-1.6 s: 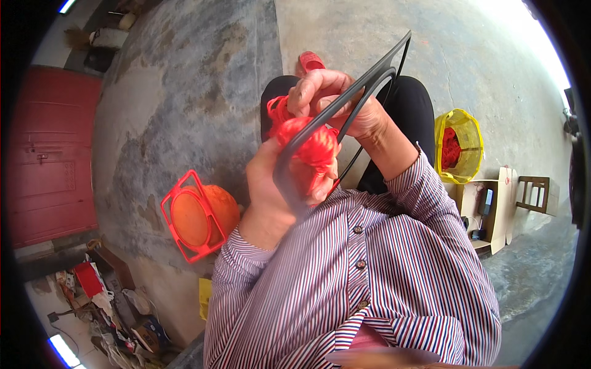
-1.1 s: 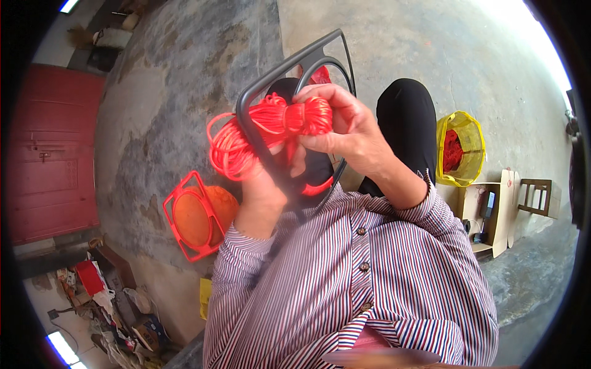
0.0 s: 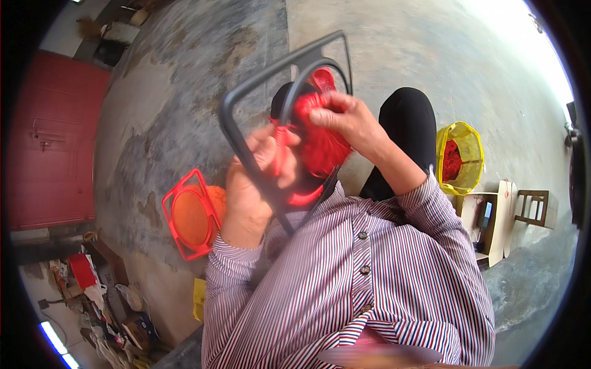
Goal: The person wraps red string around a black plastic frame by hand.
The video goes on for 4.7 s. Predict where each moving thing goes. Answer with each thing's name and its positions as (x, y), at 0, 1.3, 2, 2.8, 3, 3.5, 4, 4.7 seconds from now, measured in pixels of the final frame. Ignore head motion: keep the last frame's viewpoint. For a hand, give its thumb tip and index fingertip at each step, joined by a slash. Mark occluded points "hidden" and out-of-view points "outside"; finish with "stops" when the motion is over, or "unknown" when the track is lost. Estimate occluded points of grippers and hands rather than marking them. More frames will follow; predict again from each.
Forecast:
black plastic frame: (295, 129) (270, 136) (336, 134) (276, 135) (278, 134) (351, 128) (300, 126) (284, 132)
red string bundle: (320, 134) (376, 138) (300, 145) (411, 110) (349, 144) (318, 165) (291, 110) (394, 128)
left hand: (260, 140)/(283, 125) (220, 143)/(245, 137) (263, 135)/(313, 138) (215, 149)/(244, 128) (233, 142)/(263, 134) (268, 131)/(307, 125) (254, 131)/(283, 119) (240, 122)/(274, 128)
right hand: (313, 118)/(315, 112) (383, 113)/(379, 111) (325, 122)/(299, 102) (420, 80)/(396, 76) (341, 119)/(336, 122) (314, 131)/(293, 133) (331, 124)/(323, 89) (407, 87)/(385, 96)

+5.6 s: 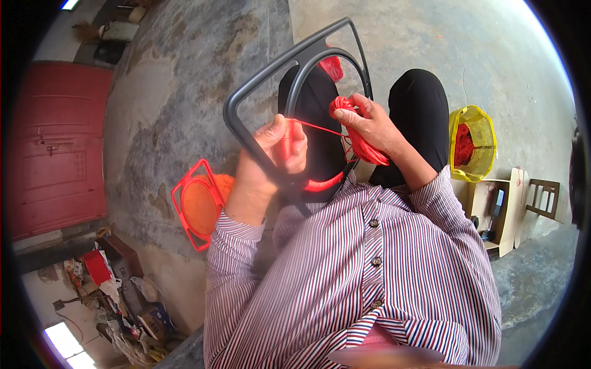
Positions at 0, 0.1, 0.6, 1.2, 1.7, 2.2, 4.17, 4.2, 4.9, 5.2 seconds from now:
black plastic frame: (307, 113) (304, 116) (346, 107) (357, 112) (311, 105) (302, 111) (315, 105) (321, 107) (317, 112) (309, 113)
red string bundle: (360, 134) (356, 133) (317, 105) (317, 145) (289, 102) (350, 133) (315, 97) (309, 92) (282, 117) (355, 54)
left hand: (271, 113)/(296, 132) (270, 114)/(299, 133) (281, 121)/(333, 122) (296, 139)/(328, 122) (265, 128)/(291, 110) (264, 119)/(293, 119) (280, 123)/(307, 107) (282, 125)/(312, 111) (284, 125)/(294, 105) (249, 134)/(285, 106)
right hand: (339, 109)/(343, 110) (332, 111)/(341, 109) (333, 88)/(299, 95) (315, 114)/(290, 107) (333, 120)/(326, 72) (339, 108)/(338, 100) (306, 90)/(314, 73) (302, 82)/(304, 74) (321, 142)/(311, 101) (410, 43)/(388, 27)

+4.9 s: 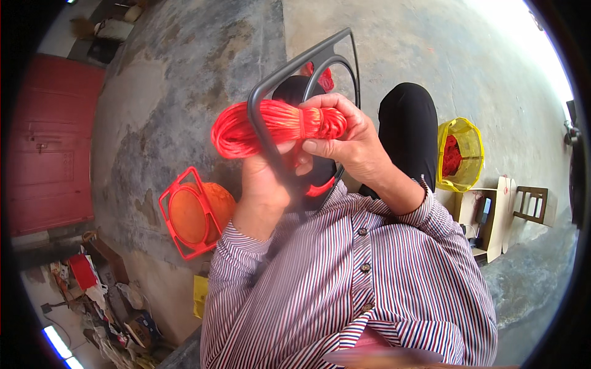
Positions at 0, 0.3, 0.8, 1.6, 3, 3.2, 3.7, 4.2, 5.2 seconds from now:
black plastic frame: (309, 122) (302, 123) (288, 123) (341, 121) (278, 126) (285, 124) (330, 116) (297, 118) (284, 118)
red string bundle: (275, 125) (348, 66) (365, 141) (311, 133) (405, 122) (399, 122) (312, 106) (262, 124) (351, 150)
left hand: (277, 134)/(286, 114) (242, 141)/(278, 115) (247, 128)/(280, 129) (276, 134)/(328, 132) (237, 117)/(261, 134) (246, 122)/(269, 142) (292, 138)/(323, 126) (265, 139)/(290, 119) (247, 133)/(270, 120)
right hand: (313, 151)/(304, 111) (402, 56)/(381, 41) (367, 111)/(357, 101) (311, 112)/(294, 112) (407, 85)/(389, 99) (388, 93)/(380, 96) (304, 82)/(293, 89) (320, 143)/(305, 104) (330, 135)/(345, 122)

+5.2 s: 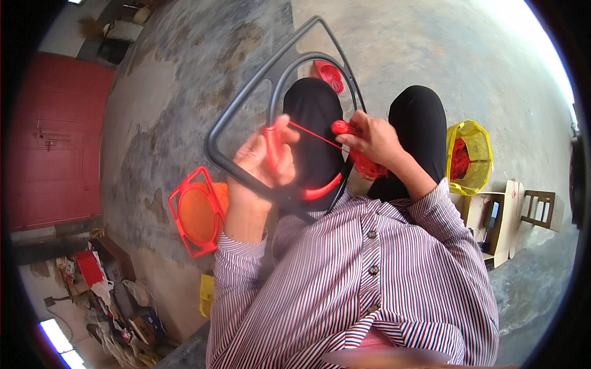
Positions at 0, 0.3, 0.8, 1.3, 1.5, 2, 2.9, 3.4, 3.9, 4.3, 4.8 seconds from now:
black plastic frame: (295, 120) (352, 123) (314, 120) (293, 124) (307, 120) (343, 123) (299, 122) (360, 125) (317, 118) (300, 120) (352, 119)
red string bundle: (362, 152) (308, 118) (290, 115) (394, 126) (343, 141) (318, 147) (357, 129) (325, 152) (288, 127) (385, 130) (318, 109)
left hand: (259, 135)/(282, 122) (280, 130)/(339, 136) (284, 133)/(302, 118) (245, 143)/(264, 128) (274, 130)/(305, 132) (290, 139)/(323, 130) (260, 134)/(287, 128) (293, 126)/(343, 130) (298, 136)/(302, 115) (265, 132)/(280, 112) (284, 125)/(339, 125)
right hand: (341, 137)/(356, 124) (318, 103)/(310, 113) (333, 146)/(321, 103) (393, 95)/(380, 86) (327, 125)/(334, 115) (325, 103)/(307, 93) (357, 125)/(361, 107) (334, 120)/(322, 122) (330, 134)/(323, 98) (385, 101)/(377, 87) (318, 103)/(312, 99)

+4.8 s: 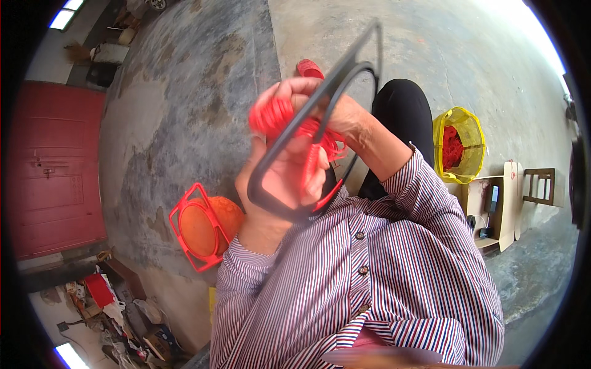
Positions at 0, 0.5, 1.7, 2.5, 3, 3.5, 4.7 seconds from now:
black plastic frame: (321, 125) (278, 131) (252, 147) (321, 136) (280, 133) (256, 146) (258, 146)
red string bundle: (286, 120) (260, 132) (383, 139) (290, 154) (266, 130) (426, 90) (375, 142)
left hand: (255, 140)/(310, 132) (265, 152)/(270, 130) (204, 150)/(223, 144) (258, 144)/(303, 135) (255, 143)/(265, 123) (204, 156)/(224, 139) (221, 142)/(242, 157)
right hand: (284, 114)/(280, 111) (314, 155)/(293, 118) (369, 126)/(371, 117) (291, 126)/(266, 103) (297, 163)/(291, 123) (409, 64)/(401, 62) (358, 122)/(363, 125)

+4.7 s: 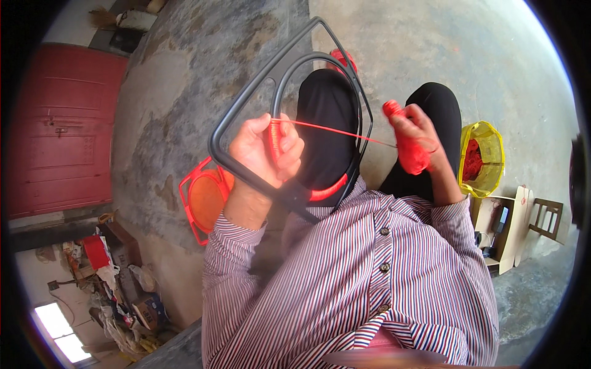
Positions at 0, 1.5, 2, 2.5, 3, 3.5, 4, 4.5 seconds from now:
black plastic frame: (300, 122) (312, 117) (301, 120) (375, 127) (325, 115) (300, 118) (347, 112) (314, 112)
red string bundle: (407, 140) (403, 97) (362, 149) (345, 145) (321, 112) (382, 139) (321, 88) (289, 121)
left hand: (261, 111)/(282, 130) (262, 126)/(288, 100) (259, 124)/(286, 114) (316, 128)/(365, 134) (306, 126)/(308, 99) (251, 125)/(275, 116) (277, 122)/(338, 120) (296, 132)/(304, 109)
right hand: (395, 118)/(398, 121) (451, 77)/(422, 53) (349, 130)/(351, 132) (336, 100)/(319, 101) (353, 121)/(348, 80) (384, 119)/(385, 113) (324, 85)/(319, 88) (352, 143)/(333, 101)

